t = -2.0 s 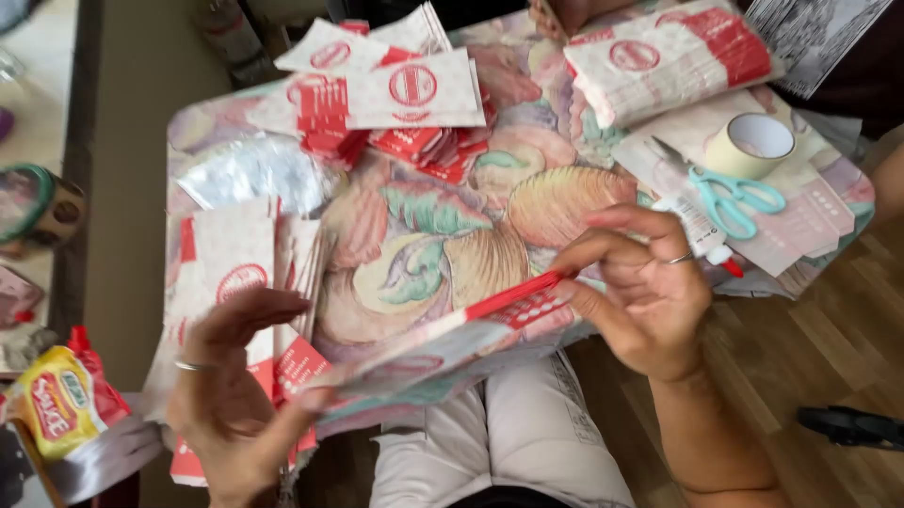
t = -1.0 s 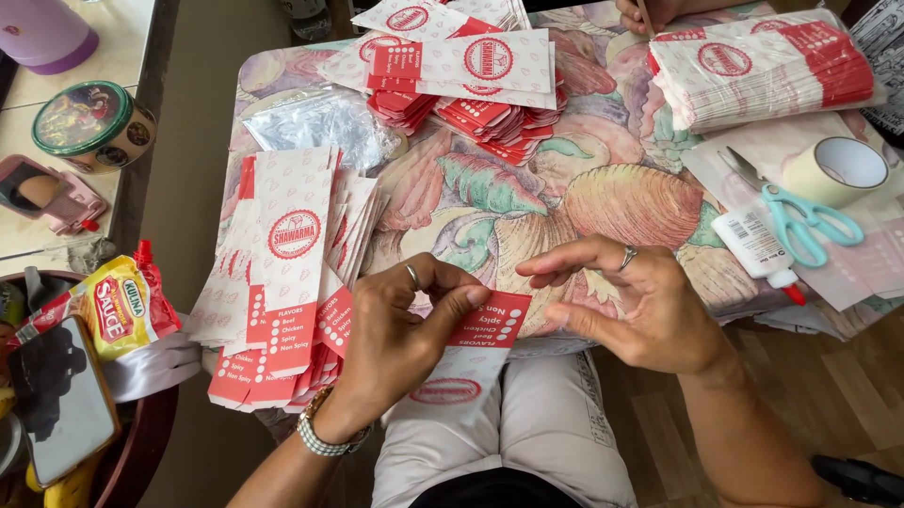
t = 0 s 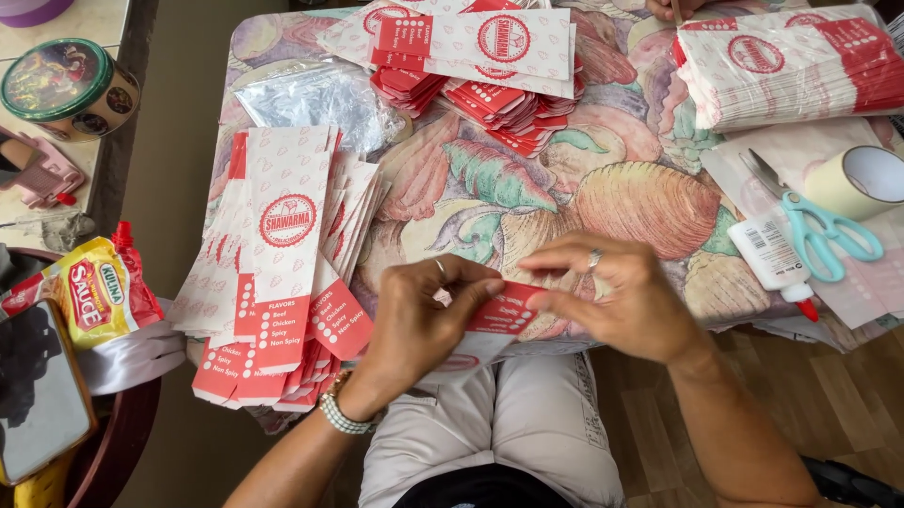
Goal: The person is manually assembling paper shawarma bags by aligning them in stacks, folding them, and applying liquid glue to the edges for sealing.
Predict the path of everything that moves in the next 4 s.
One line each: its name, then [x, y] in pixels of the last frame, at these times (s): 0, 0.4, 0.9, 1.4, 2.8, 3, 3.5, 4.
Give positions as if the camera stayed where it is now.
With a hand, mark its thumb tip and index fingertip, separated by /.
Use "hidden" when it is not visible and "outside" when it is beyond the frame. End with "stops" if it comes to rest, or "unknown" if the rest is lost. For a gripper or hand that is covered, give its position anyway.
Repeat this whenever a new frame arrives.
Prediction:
small bunch of shawarma paper bags: [483, 327] [497, 303] [508, 333] [534, 286] [506, 267] [509, 270] [497, 233] [472, 250]
large stack of shawarma paper bags: [278, 265] [278, 265] [278, 265] [278, 265] [292, 258] [294, 259] [306, 252] [298, 262]
left hand: [502, 282]/[500, 281] [483, 311]/[478, 296] [496, 326]/[487, 298] [402, 274]/[403, 257] [290, 264]/[203, 236] [278, 244]/[175, 232] [312, 255]/[195, 231] [282, 272]/[206, 262]
right hand: [531, 295]/[519, 272] [553, 255]/[551, 241] [581, 265]/[577, 246] [648, 249]/[653, 229] [533, 310]/[549, 250] [531, 306]/[550, 259] [504, 261]/[520, 215] [470, 267]/[486, 233]

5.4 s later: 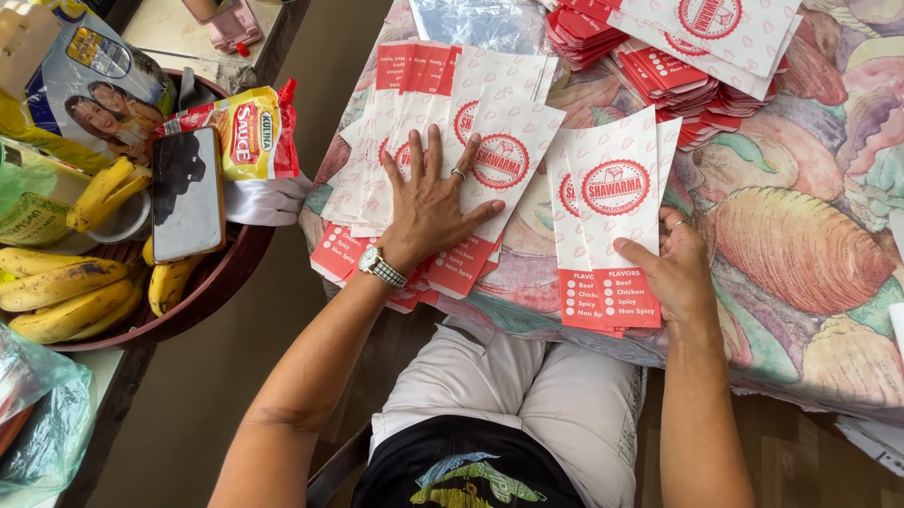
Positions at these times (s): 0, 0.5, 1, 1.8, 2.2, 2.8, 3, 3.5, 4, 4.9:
large stack of shawarma paper bags: [438, 176] [417, 181] [420, 176] [423, 172] [448, 164] [613, 196] [617, 206] [611, 205] [599, 201] [409, 172]
left hand: [508, 200]/[476, 135] [410, 143]/[368, 108] [410, 146]/[344, 142] [415, 169]/[377, 163] [440, 174]/[415, 143] [613, 200]/[582, 180] [600, 225]/[558, 197] [599, 223]/[552, 178] [593, 211]/[556, 162] [397, 191]/[329, 75]
right hand: [613, 242]/[635, 214] [615, 242]/[638, 217] [585, 215]/[624, 173] [422, 202]/[436, 192] [465, 203]/[488, 156] [640, 240]/[659, 196] [641, 244]/[656, 215] [648, 231]/[669, 195] [619, 240]/[658, 191] [519, 219]/[541, 172]

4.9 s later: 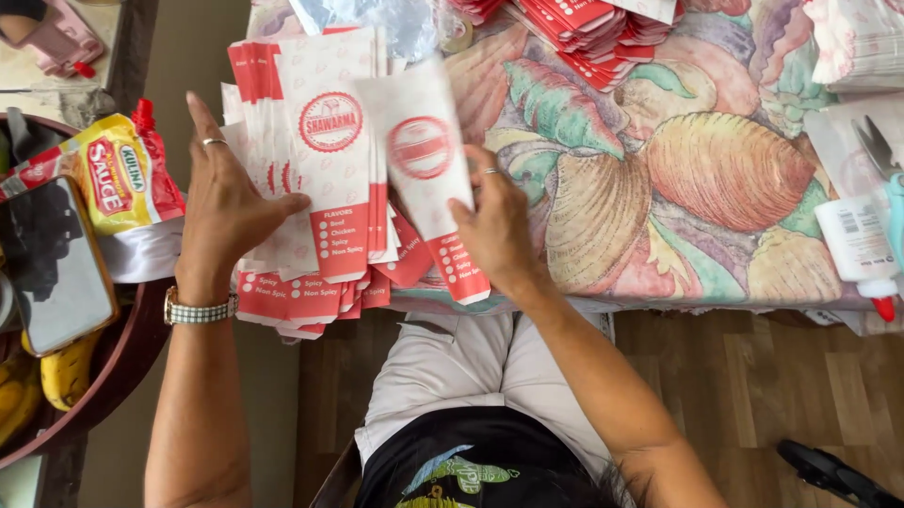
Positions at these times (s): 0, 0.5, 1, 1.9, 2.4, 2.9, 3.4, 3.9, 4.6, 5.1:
red and white shawarma bag: [429, 176] [519, 172] [523, 172] [519, 172] [619, 170] [713, 176] stops
red and white shawarma bag: [333, 155] [333, 155] [333, 155] [333, 155] [333, 155] [326, 156] [531, 163] [574, 164] [578, 171] [577, 171]
left hand: [310, 205]/[186, 89] [489, 282]/[495, 282] [520, 287]/[516, 285] [498, 279]/[513, 271] [518, 281]/[484, 224] [369, 224]/[338, 176] [550, 250]/[530, 193] [481, 236]/[493, 193] [577, 287]/[572, 285] [577, 279]/[576, 274]
right hand: [453, 204]/[464, 149] [526, 285]/[528, 281] [538, 287]/[538, 287] [533, 277]/[530, 272] [620, 287]/[596, 260] [726, 283]/[704, 247] [616, 260]/[607, 237] [576, 270]/[573, 249] [589, 288]/[591, 284] [585, 277]/[596, 270]

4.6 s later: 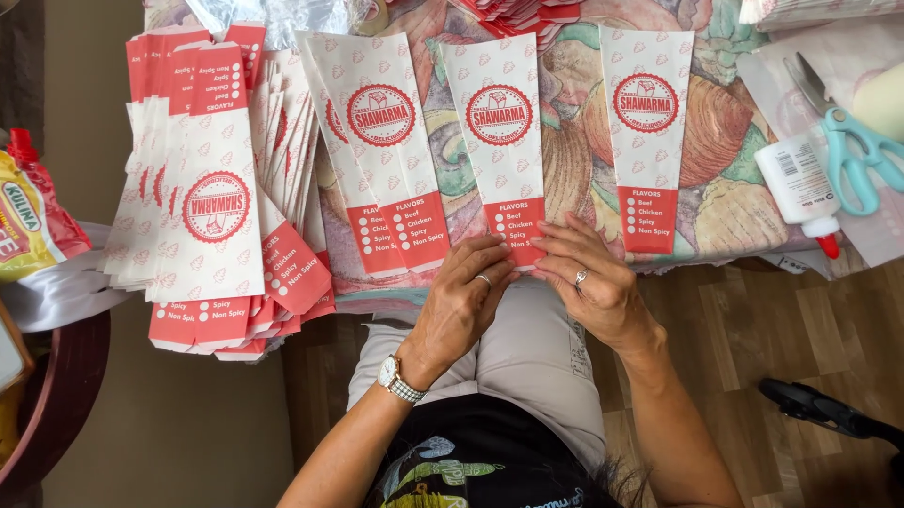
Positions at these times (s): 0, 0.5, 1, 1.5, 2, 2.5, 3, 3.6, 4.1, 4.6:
red and white shawarma bag: [646, 138] [646, 138] [652, 136] [689, 129] [702, 130] stops
red and white shawarma bag: [503, 148] [504, 148] [519, 145] [620, 136] [636, 138] [625, 139] [625, 139] [625, 139] [625, 139] [638, 138]
red and white shawarma bag: [391, 148] [391, 148] [391, 148] [391, 148] [391, 148] [469, 153] [487, 151] [488, 151] [489, 150] [545, 143]
red and white shawarma bag: [346, 158] [346, 158] [346, 158] [346, 158] [346, 158] [397, 152] stops
left hand: [518, 269]/[513, 268] [520, 260]/[518, 255] [524, 261]/[537, 227] [622, 247]/[643, 216] [629, 244]/[648, 220] [477, 255]/[490, 199] [425, 256]/[430, 218] [502, 265]/[497, 264] [488, 263]/[497, 255] [544, 261]/[556, 223]
right hand: [532, 268]/[533, 264] [529, 257]/[538, 249] [645, 232]/[643, 208] [699, 226]/[693, 199] [722, 214]/[715, 204] [539, 243]/[531, 229] [512, 274]/[516, 248] [514, 263]/[522, 264] [522, 260]/[521, 252] [654, 242]/[659, 216]

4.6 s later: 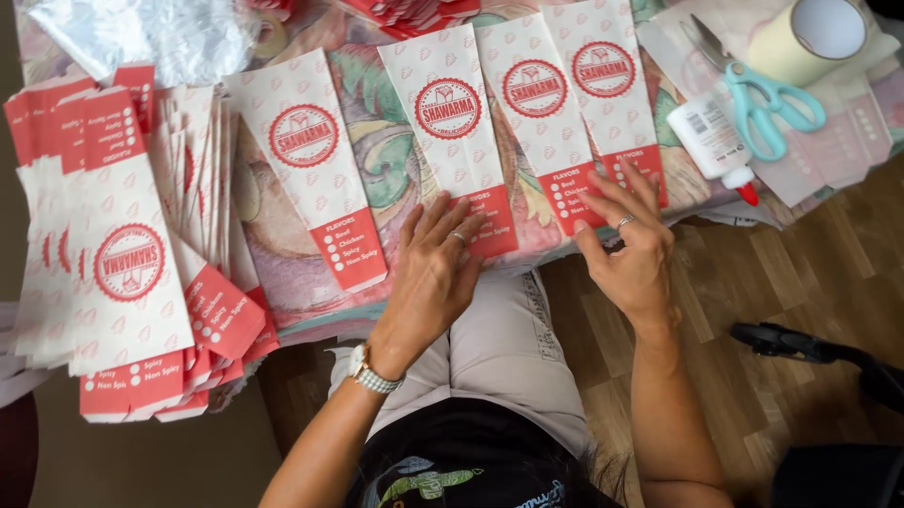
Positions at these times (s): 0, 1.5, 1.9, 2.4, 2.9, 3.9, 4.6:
red and white shawarma bag: [458, 141] [490, 134] [490, 134] [490, 134] [490, 134] [489, 134] [499, 134]
red and white shawarma bag: [315, 169] [387, 163] [381, 163] [381, 162] [387, 161] [408, 152] [408, 152]
red and white shawarma bag: [124, 226] [124, 226] [124, 226] [124, 226] [124, 226] [124, 226] [165, 197]
left hand: [480, 258]/[484, 218] [397, 272]/[403, 235] [417, 291]/[413, 281] [413, 274]/[400, 242] [416, 281]/[408, 220] [332, 276]/[287, 235] [169, 315]/[142, 253]
right hand: [582, 220]/[581, 194] [434, 281]/[427, 265] [426, 283]/[428, 275] [425, 268]/[430, 261] [495, 237]/[483, 219] [468, 252]/[460, 224] [471, 248]/[465, 228]

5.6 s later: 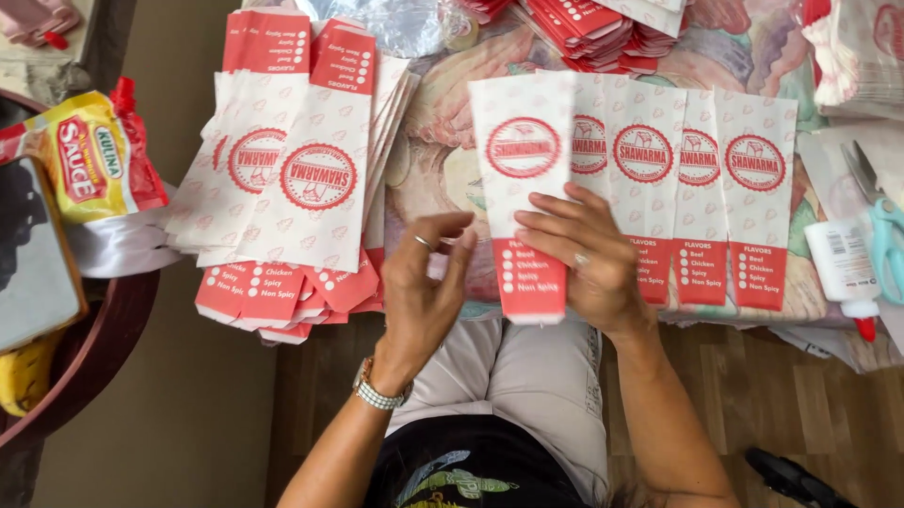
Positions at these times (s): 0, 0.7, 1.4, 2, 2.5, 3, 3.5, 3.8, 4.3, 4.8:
thin stack of shawarma paper bags: [294, 144] [294, 144] [294, 144] [294, 144] [294, 144] [312, 145] [308, 140] [293, 134] [288, 145] [337, 151]
left hand: [473, 232]/[472, 214] [537, 281]/[548, 251] [536, 299]/[534, 286] [535, 286]/[536, 275] [438, 204]/[437, 179] [395, 189]/[305, 118] [320, 128]/[200, 64] [289, 121]/[224, 68] [301, 117]/[251, 103] [350, 106]/[317, 105]
right hand: [521, 247]/[515, 240] [584, 286]/[590, 260] [546, 296]/[550, 282] [544, 285]/[551, 277] [544, 285]/[539, 277] [547, 288]/[542, 279] [553, 285]/[543, 277] [491, 236]/[472, 213] [336, 135]/[337, 102] [367, 138]/[379, 103]

